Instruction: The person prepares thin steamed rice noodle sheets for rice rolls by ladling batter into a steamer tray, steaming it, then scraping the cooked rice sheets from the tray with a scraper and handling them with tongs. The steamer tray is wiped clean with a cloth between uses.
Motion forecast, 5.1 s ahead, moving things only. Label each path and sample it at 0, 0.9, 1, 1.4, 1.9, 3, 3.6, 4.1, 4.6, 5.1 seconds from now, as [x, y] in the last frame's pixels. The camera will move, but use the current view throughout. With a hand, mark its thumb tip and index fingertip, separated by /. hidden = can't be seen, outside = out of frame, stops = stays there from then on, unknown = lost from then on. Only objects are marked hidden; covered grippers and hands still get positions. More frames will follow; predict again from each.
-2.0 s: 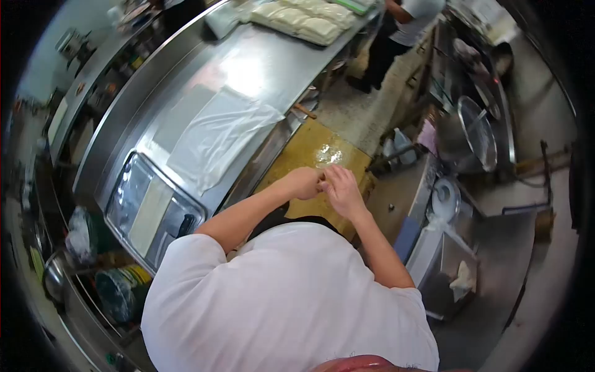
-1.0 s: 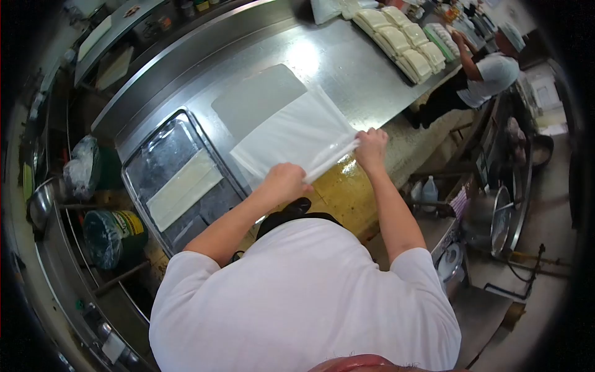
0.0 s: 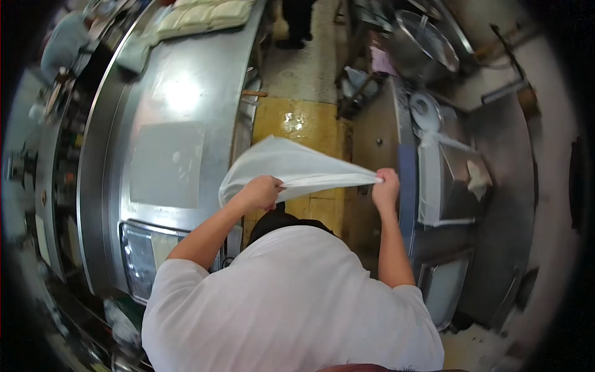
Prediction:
white steaming cloth: [288, 169] [441, 323] [460, 324] [482, 308] [460, 295] [469, 312] [461, 319] [467, 331] [463, 328] [447, 303]
left hand: [282, 193]/[282, 194] [459, 304]/[468, 301] [481, 298]/[494, 292] [492, 272]/[496, 269] [435, 283]/[434, 282] [495, 298]/[494, 297] [480, 305]/[480, 303] [474, 310]/[475, 311] [470, 307]/[471, 309] [441, 282]/[439, 276]
right hand: [381, 178]/[378, 175] [408, 316]/[407, 315] [424, 331]/[423, 332] [445, 344]/[448, 342] [428, 311]/[434, 307] [434, 320]/[435, 316] [441, 317]/[444, 314] [453, 318]/[457, 314] [461, 317]/[464, 311] [429, 319]/[429, 318]

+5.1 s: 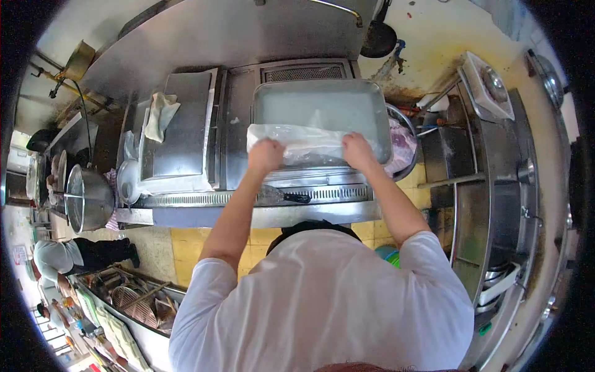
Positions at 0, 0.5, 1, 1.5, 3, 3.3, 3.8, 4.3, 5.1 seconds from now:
white steaming cloth: [302, 142] [310, 142] [318, 158] [314, 153] [329, 150] [345, 138] [304, 137] [297, 147] [305, 150]
left hand: [280, 145]/[274, 148] [307, 88]/[307, 83] [310, 114]/[319, 106] [300, 117]/[306, 110] [309, 129]/[300, 117] [361, 106]/[356, 97] [262, 81]/[262, 79] [255, 115]/[255, 113] [290, 154]/[287, 155]
right hand: [348, 145]/[348, 141] [310, 108]/[306, 110] [316, 120]/[309, 110] [320, 138]/[312, 131] [356, 139]/[356, 131] [371, 102]/[364, 81] [354, 139]/[351, 136] [348, 146]/[348, 144] [342, 22]/[351, 17]

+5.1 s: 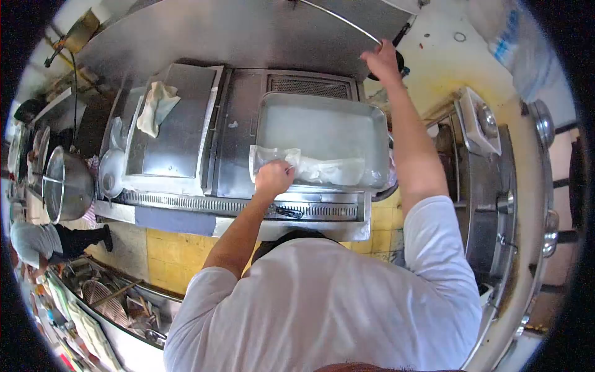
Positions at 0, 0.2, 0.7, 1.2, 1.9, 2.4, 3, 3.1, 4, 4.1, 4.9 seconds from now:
white steaming cloth: [307, 167] [305, 168] [309, 147] [306, 152] [310, 154] [296, 141] [290, 136] [294, 141] [304, 145] [302, 145] [311, 150]
long metal swivel faucet spout: [342, 20] [328, 29] [306, 35] stops
left hand: [292, 169]/[287, 169] [292, 170]/[288, 169] [310, 104]/[307, 103] [306, 105]/[304, 103] [303, 129]/[299, 128] [259, 92]/[257, 92] [255, 86]/[258, 83] [247, 93]/[250, 89] [314, 109]/[310, 100] [315, 100]/[312, 93] [304, 102]/[305, 98]
right hand: [367, 47]/[376, 43] [339, 64]/[348, 65] [308, 98]/[305, 93] [311, 118]/[305, 116] [327, 135]/[325, 132] [320, 135]/[316, 134] [325, 133]/[323, 132] [336, 135]/[336, 135] [314, 103]/[308, 98] [313, 99]/[306, 91] [311, 110]/[304, 102]

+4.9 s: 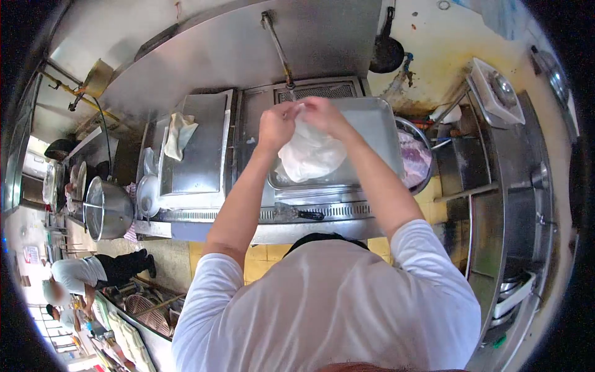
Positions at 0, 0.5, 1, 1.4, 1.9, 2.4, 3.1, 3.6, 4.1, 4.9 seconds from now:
white steaming cloth: [310, 151] [300, 151] [318, 159] [297, 143] [283, 134] [281, 136] [315, 146] [312, 143] [281, 133] [324, 135]
left hand: [293, 108]/[294, 104] [283, 103]/[282, 99] [300, 159]/[295, 159] [276, 92]/[276, 92] [235, 101]/[236, 98] [224, 100]/[225, 100] [304, 129]/[310, 139] [300, 136]/[297, 143] [206, 136]/[200, 141] [301, 170]/[299, 152]
right hand: [303, 114]/[296, 108] [294, 117]/[289, 114] [343, 151]/[343, 152] [311, 120]/[308, 121] [324, 119]/[325, 120] [338, 133]/[337, 132] [327, 84]/[333, 84] [334, 87]/[338, 86] [442, 81]/[441, 83] [370, 168]/[362, 151]

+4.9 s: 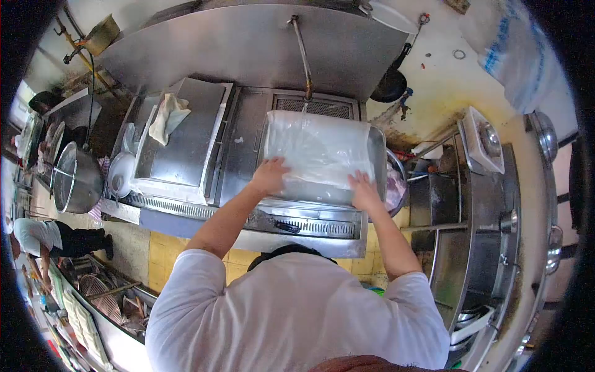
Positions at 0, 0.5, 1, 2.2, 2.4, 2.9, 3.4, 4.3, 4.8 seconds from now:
white steaming cloth: [319, 152] [310, 164] [310, 164] [310, 164] [310, 164] [310, 164] [310, 164] hidden hidden
long metal swivel faucet spout: [304, 57] [304, 57] [304, 57] [333, 40] [328, 40] [328, 40] [328, 40] hidden hidden
left hand: [289, 181]/[290, 163] [323, 114]/[319, 110] [308, 136]/[306, 132] [227, 265]/[226, 260] [224, 276]/[224, 272] [189, 320]/[189, 315] [179, 333]/[176, 327] [159, 367]/[161, 366] outside
right hand: [355, 192]/[351, 174] [306, 150]/[294, 153] [299, 107]/[295, 112] [375, 71]/[366, 72] [318, 121]/[315, 124] [228, 233]/[228, 223] outside [129, 319]/[128, 317] [144, 364]/[145, 362]

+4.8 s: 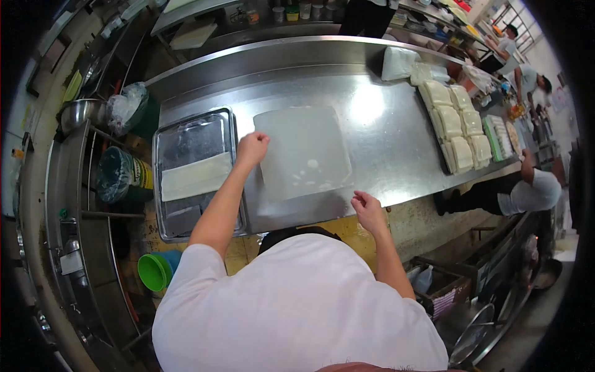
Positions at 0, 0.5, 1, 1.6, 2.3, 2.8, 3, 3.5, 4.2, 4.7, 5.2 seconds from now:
translucent rice noodle sheet: [304, 152] [303, 154] [302, 154] [301, 153] [302, 157] [303, 157] [304, 164] [303, 167] [311, 161] [304, 166] [308, 171]
left hand: [267, 138]/[264, 138] [259, 117]/[253, 115] [260, 116]/[259, 117] [265, 116]/[260, 117] [265, 118]/[260, 118] [261, 125]/[257, 126] [263, 156]/[260, 154] [259, 161]/[257, 157] [265, 140]/[262, 137] [269, 144]/[265, 143] [269, 143]/[266, 144]
right hand: [354, 200]/[356, 193] [353, 178]/[355, 172] [360, 157]/[361, 152] [280, 103]/[276, 98] [328, 107]/[327, 108] [340, 108]/[338, 109] [346, 138]/[344, 139] [327, 145]/[333, 128] [264, 162]/[268, 141] [301, 129]/[305, 119] [336, 135]/[332, 137]

